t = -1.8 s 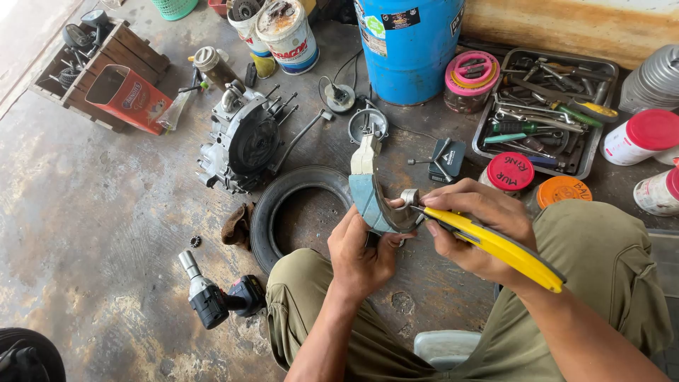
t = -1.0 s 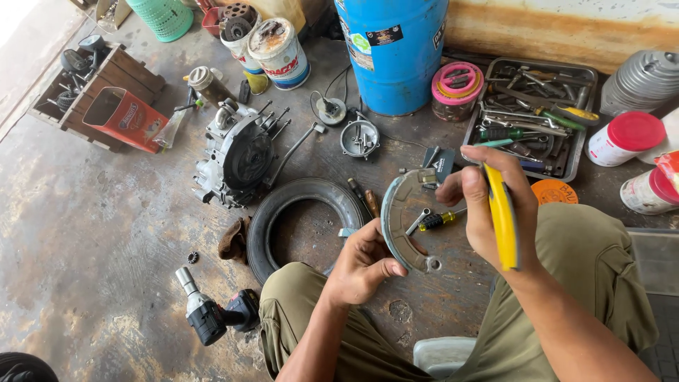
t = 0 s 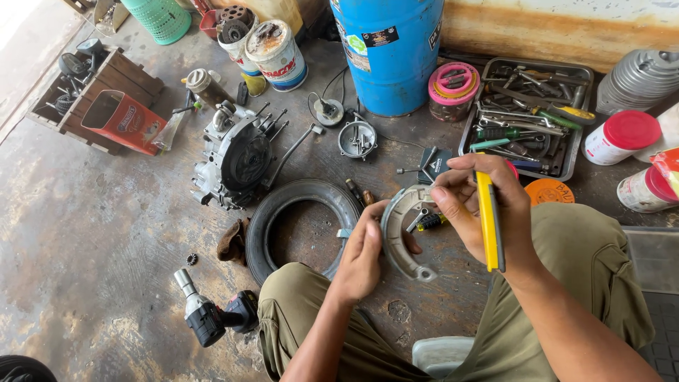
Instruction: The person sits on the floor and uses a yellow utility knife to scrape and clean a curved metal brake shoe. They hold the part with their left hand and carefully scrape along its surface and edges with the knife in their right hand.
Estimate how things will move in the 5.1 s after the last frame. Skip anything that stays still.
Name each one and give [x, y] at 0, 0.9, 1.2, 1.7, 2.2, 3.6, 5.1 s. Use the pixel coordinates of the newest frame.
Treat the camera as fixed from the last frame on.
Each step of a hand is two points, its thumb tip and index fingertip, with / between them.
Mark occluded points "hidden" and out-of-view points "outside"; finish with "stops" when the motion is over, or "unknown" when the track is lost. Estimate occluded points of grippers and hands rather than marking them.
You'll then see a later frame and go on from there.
yellow utility knife: [489, 219] [459, 236] [455, 239] [453, 246] [447, 254] [449, 257] [446, 282]
curved metal brake shoe: [393, 227] [380, 238] [381, 239] [382, 240] stops
left hand: [369, 223]/[397, 200] [363, 217]/[390, 206] [364, 218]/[390, 209] [364, 219]/[391, 212] [365, 219]/[390, 214] [367, 220]/[392, 216] [373, 224]/[396, 223]
right hand: [441, 194]/[456, 163] [412, 217]/[423, 205] [412, 216]/[421, 206] [408, 218]/[420, 212] [407, 224]/[416, 219] [407, 228]/[414, 220] [397, 258]/[396, 252]

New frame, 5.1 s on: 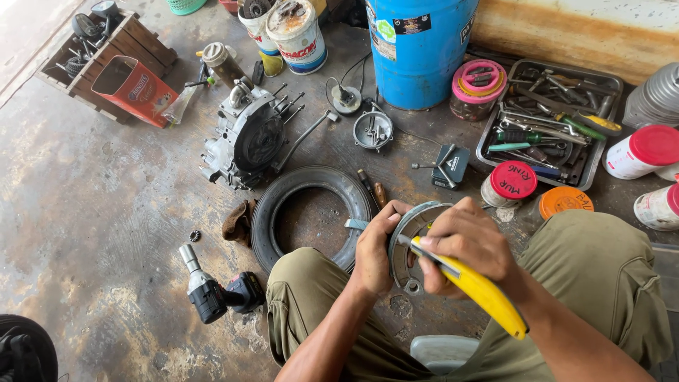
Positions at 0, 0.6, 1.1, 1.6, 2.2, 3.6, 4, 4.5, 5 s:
yellow utility knife: [472, 284] [473, 278] [472, 280] [475, 277] [500, 261] [477, 266] [481, 262] [504, 252] [527, 230]
left hand: [392, 218]/[416, 219] [397, 219]/[416, 219] [397, 220]/[417, 219] [391, 220]/[414, 221] [380, 220]/[403, 209] stops
right hand: [421, 255]/[420, 249] [423, 253]/[422, 245] [419, 256]/[420, 248] [425, 247]/[427, 240] [451, 229]/[458, 222] [438, 227]/[444, 221] [439, 224]/[453, 216] [463, 210]/[483, 207] [488, 203]/[502, 191]

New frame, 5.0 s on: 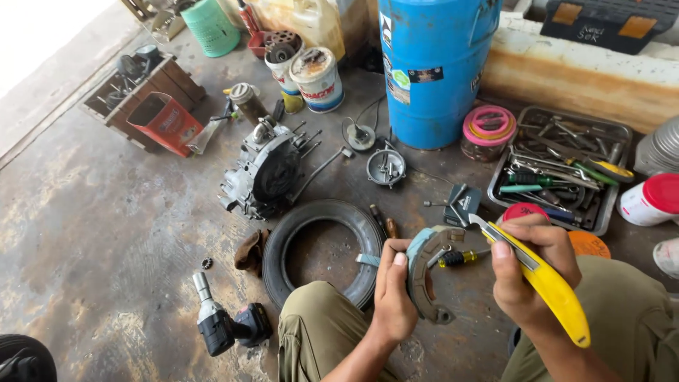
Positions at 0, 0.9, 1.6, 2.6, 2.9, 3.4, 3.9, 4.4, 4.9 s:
yellow utility knife: [539, 276] [547, 253] [534, 257] [535, 255] [529, 258] [522, 257] [517, 251] [549, 256] [553, 259]
curved metal brake shoe: [419, 267] [432, 247] [445, 252] [440, 259] [434, 259] [433, 262] [444, 265] [438, 270] [421, 257]
left hand: [398, 256]/[419, 252] [428, 265]/[430, 246] [440, 272]/[433, 250] [451, 280]/[389, 207] [452, 278]/[380, 208] [446, 279]/[389, 211] [447, 285]/[426, 230] [443, 280]/[420, 213] [424, 271]/[428, 242]
right hand: [501, 247]/[514, 236] [504, 221]/[507, 218] [495, 225]/[496, 208] [495, 237]/[496, 210] [487, 239]/[486, 213] [474, 246]/[483, 213] [471, 238]/[479, 211] [521, 229]/[503, 203] [491, 261]/[499, 237]

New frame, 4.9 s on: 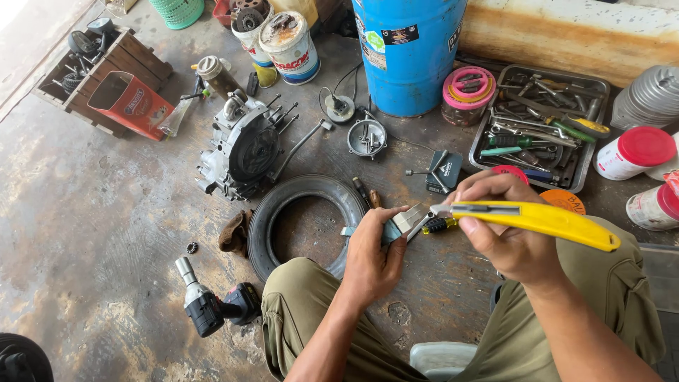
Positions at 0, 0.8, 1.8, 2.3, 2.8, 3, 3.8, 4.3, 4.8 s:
yellow utility knife: [527, 218] [489, 256] [500, 244] [491, 261] [467, 272] [454, 279] [449, 256] [433, 256] [453, 214]
curved metal brake shoe: [397, 226] [401, 231] [394, 234] [396, 249] [398, 251] [398, 251] [399, 252] [395, 250] [402, 233]
left hand: [400, 240]/[403, 210] [403, 247]/[409, 215] [397, 236]/[411, 226] [402, 262]/[409, 238] [400, 269]/[406, 245] [401, 270]/[408, 244] [399, 271]/[408, 245] [394, 271]/[402, 240] [413, 242]/[401, 227]
right hand: [466, 224]/[472, 199] [431, 249]/[429, 231] [452, 227]/[444, 199] [435, 248]/[432, 244] [425, 253]/[432, 253] [425, 255]/[432, 257] [424, 255]/[433, 259] [426, 269]/[431, 259] [425, 232]/[408, 232]

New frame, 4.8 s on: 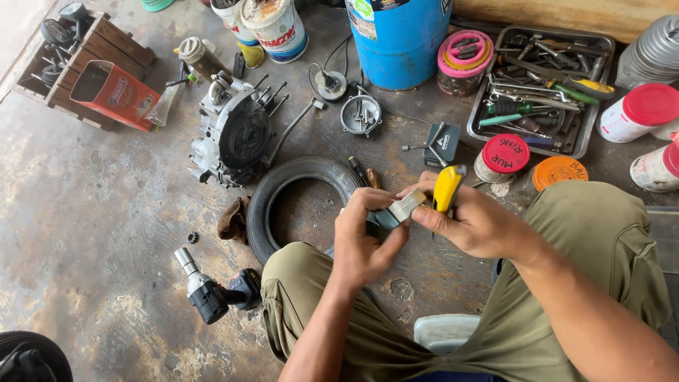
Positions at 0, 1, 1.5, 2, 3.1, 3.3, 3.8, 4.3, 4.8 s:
yellow utility knife: [447, 189] [420, 206] [430, 207] [444, 191] [437, 204] [423, 209] [417, 215] [450, 195] [442, 196]
curved metal brake shoe: [395, 212] [389, 219] [396, 203] [412, 224] [414, 210] [415, 196] [414, 191] [418, 247] [425, 252]
left hand: [407, 220]/[394, 206] [397, 208]/[395, 210] [378, 206]/[383, 209] [399, 219]/[409, 210] [403, 214]/[400, 215] [398, 212]/[396, 213] [396, 214]/[393, 214] [407, 228]/[411, 219] [411, 228]/[415, 229]
right hand: [418, 210]/[401, 210] [407, 220]/[420, 215] [412, 221]/[419, 223] [425, 215]/[420, 228] [415, 218]/[419, 217] [409, 222]/[415, 206] [407, 225]/[414, 210] [438, 221]/[413, 230] [430, 221]/[426, 242]

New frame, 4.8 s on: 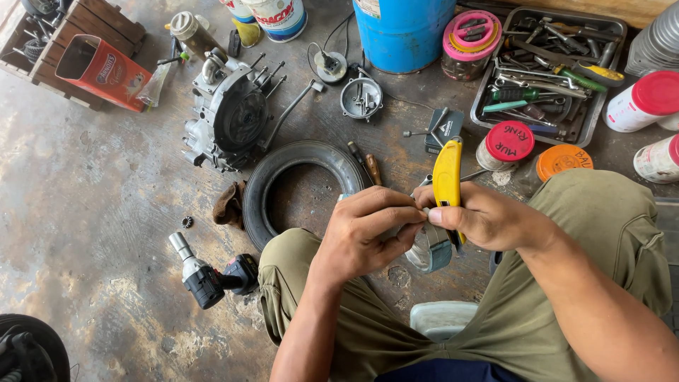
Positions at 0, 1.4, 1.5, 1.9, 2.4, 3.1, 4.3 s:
yellow utility knife: [448, 186] [457, 179] [456, 179] [460, 176] [478, 167] [485, 171] [460, 189]
curved metal brake shoe: [430, 244] [432, 230] [433, 233] [433, 233] [432, 243] [428, 217] [409, 195]
left hand: [416, 219]/[420, 220] [411, 213]/[419, 207] [422, 218]/[424, 210] [419, 205]/[423, 206] [379, 191]/[390, 186] [427, 221]/[413, 211] [405, 194]/[404, 190]
right hand: [435, 212]/[430, 233] [442, 202]/[437, 224] [443, 201]/[437, 223] [445, 202]/[428, 219] [456, 205]/[437, 218] [450, 200]/[427, 207] [416, 192]/[403, 160]

